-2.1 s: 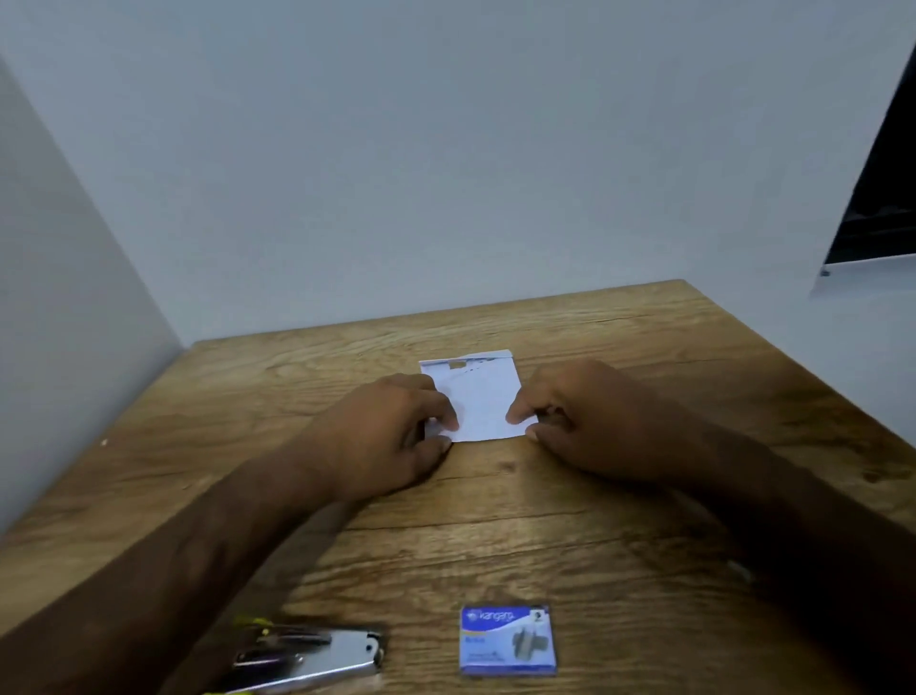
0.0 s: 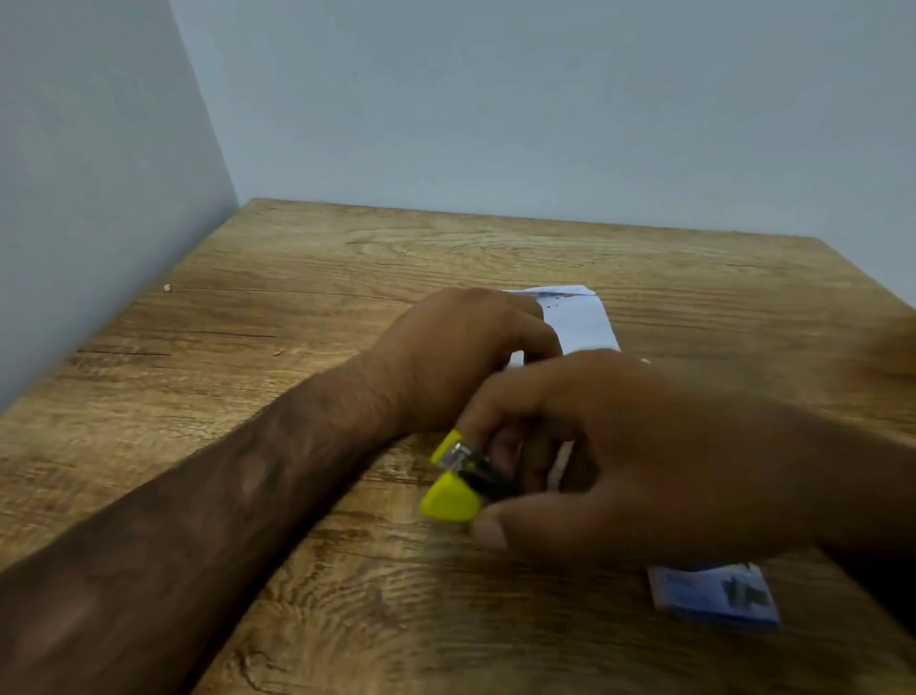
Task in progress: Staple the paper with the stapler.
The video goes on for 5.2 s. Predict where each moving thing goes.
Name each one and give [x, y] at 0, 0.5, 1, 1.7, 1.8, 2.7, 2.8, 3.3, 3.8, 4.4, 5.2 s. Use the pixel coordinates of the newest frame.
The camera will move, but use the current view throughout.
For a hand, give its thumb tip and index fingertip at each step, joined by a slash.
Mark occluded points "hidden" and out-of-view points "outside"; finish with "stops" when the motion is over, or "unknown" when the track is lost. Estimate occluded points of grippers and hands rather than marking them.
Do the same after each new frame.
folded white paper: [570, 322] [543, 310] [551, 291] [554, 233] [555, 232] [552, 194] [553, 187] [548, 185] [548, 172] [541, 164] [551, 147]
metal stapler with yellow tips: [484, 477] [640, 361] [612, 345] [596, 325] [595, 324] [581, 334] stops
left hand: [528, 377]/[542, 377] [536, 361]/[533, 360] [541, 330]/[537, 336] [542, 302]/[528, 286] [539, 302]/[495, 273] [541, 280]/[526, 252] [541, 279]/[533, 252] [537, 284]/[537, 259] [538, 279]/[537, 256] [534, 279]/[533, 256] [573, 305]/[563, 292]
right hand: [462, 490]/[472, 472] [611, 327]/[586, 361] [593, 303]/[567, 343] [595, 278]/[553, 306] [591, 278]/[554, 302] [588, 296]/[548, 305] [589, 298]/[549, 307] [585, 289]/[549, 290] [591, 295]/[547, 291] [586, 296]/[550, 291] [571, 294]/[553, 281]

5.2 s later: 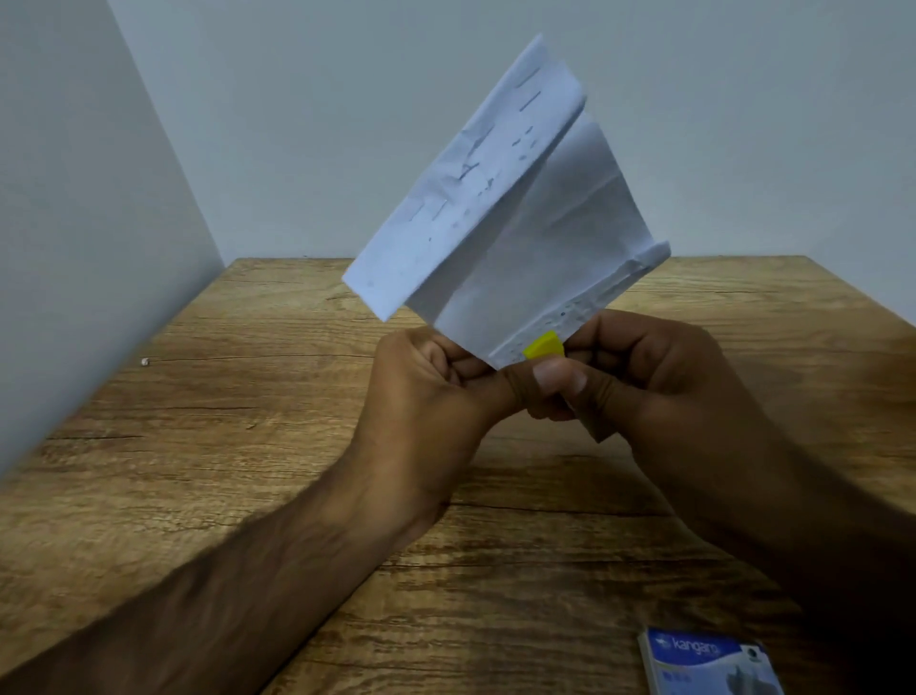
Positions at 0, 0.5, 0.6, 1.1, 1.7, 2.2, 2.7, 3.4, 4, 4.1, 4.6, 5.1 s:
folded white paper: [515, 218] [493, 214] [480, 221] [448, 230] [477, 282] [496, 305] [580, 341] [774, 336] [827, 294] [823, 294] [814, 288] [837, 318]
metal stapler with yellow tips: [572, 390] [569, 376] [571, 374] [590, 377] [516, 575] [530, 553] stops
left hand: [553, 378]/[543, 359] [531, 336]/[542, 330] [512, 323]/[533, 318] [475, 311]/[475, 289] [497, 356]/[492, 323] [508, 378]/[509, 348] [516, 355]/[485, 348] [758, 394]/[734, 393] [825, 354]/[809, 312] [818, 350]/[802, 310] [816, 345]/[792, 285] [741, 390]/[710, 351]
right hand: [548, 367]/[530, 352] [564, 356]/[528, 333] [564, 355]/[530, 324] [574, 370]/[549, 341] [491, 637]/[455, 553] [569, 387]/[570, 358] [624, 376]/[584, 366] [786, 372]/[761, 356] [830, 333]/[819, 333] [826, 330]/[815, 333] [822, 331]/[804, 316] [816, 308]/[796, 296]

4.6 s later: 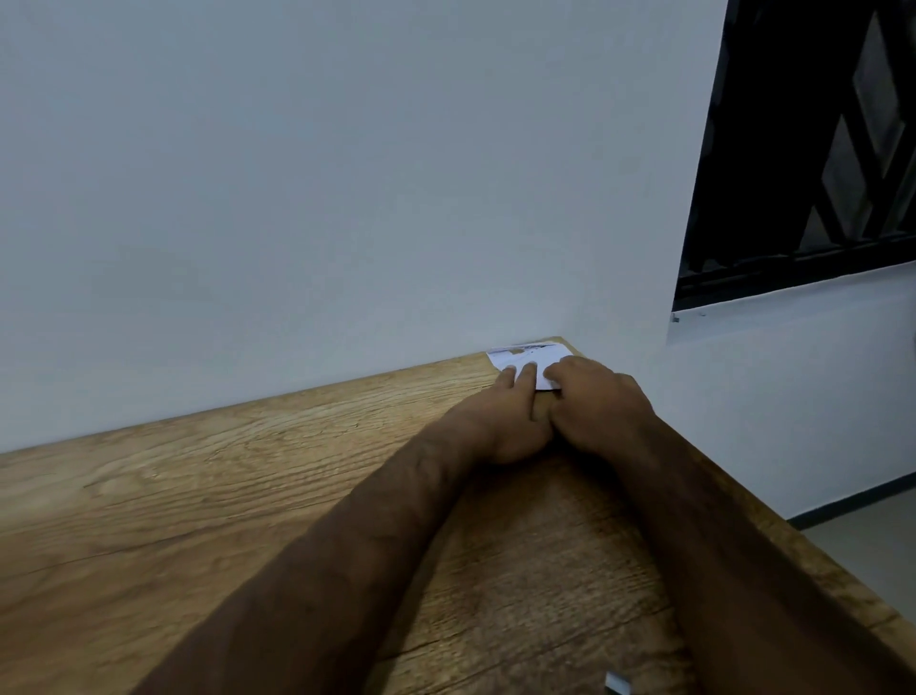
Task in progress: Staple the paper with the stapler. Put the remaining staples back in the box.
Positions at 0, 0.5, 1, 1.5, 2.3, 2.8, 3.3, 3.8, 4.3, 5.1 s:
folded white paper: [531, 361] [529, 386] stops
small strip of staples: [617, 684] [617, 684] [617, 684] hidden hidden hidden hidden [614, 677] outside outside
left hand: [549, 412]/[528, 358] [466, 485]/[452, 443] outside outside outside outside outside outside outside outside
right hand: [555, 396]/[546, 383] [524, 384]/[513, 373] [498, 422]/[409, 419] outside outside outside outside outside/[579, 684] outside outside

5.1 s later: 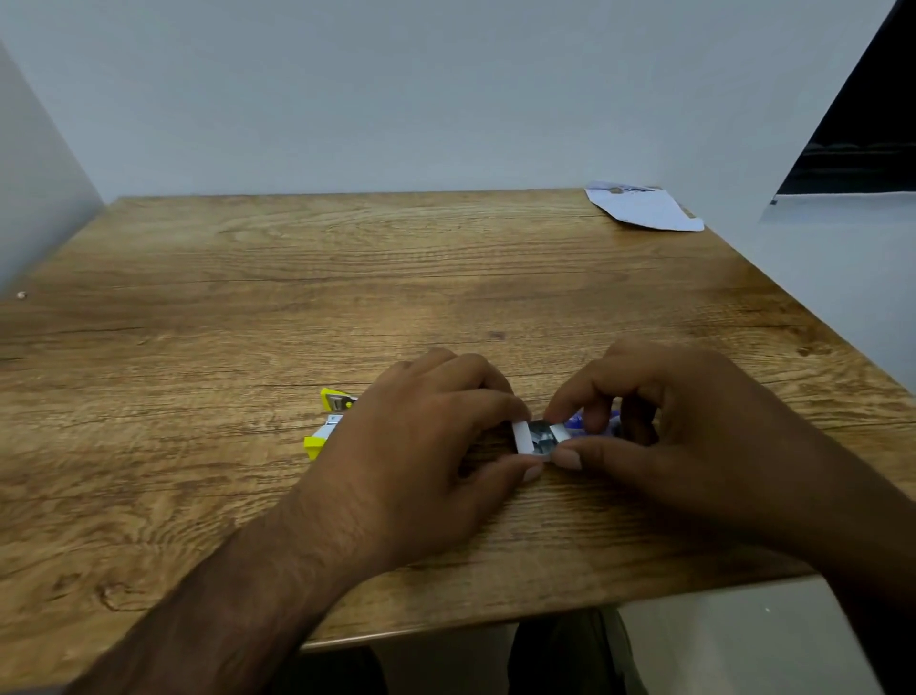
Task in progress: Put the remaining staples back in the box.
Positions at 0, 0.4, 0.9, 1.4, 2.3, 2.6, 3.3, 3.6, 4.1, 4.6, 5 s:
metal stapler with yellow tips: [331, 421] [331, 421] [331, 421] [331, 421] [331, 421] [331, 421] [331, 421] [331, 421] [331, 421] [385, 438] [386, 437]
blue Kangaro staple box: [577, 431] [579, 432] [587, 440] [580, 442] [597, 442] [593, 442] [581, 447] [581, 447] [422, 408] [402, 413] [404, 411]
left hand: [541, 461]/[528, 420] [540, 461]/[528, 419] [541, 461]/[529, 418] [570, 469]/[550, 411] [561, 468]/[543, 451] [562, 458]/[543, 445] [567, 473]/[539, 441] [526, 463]/[510, 395] [359, 460]/[352, 356] [378, 448]/[391, 397] [380, 445]/[393, 391]
right hand: [550, 463]/[545, 431] [563, 472]/[547, 427] [634, 480]/[602, 416] [611, 486]/[581, 430] [632, 478]/[601, 421] [626, 478]/[595, 419] [611, 480]/[583, 422] [609, 485]/[586, 427] [450, 449]/[430, 384] [421, 449]/[412, 394] [431, 449]/[415, 399]

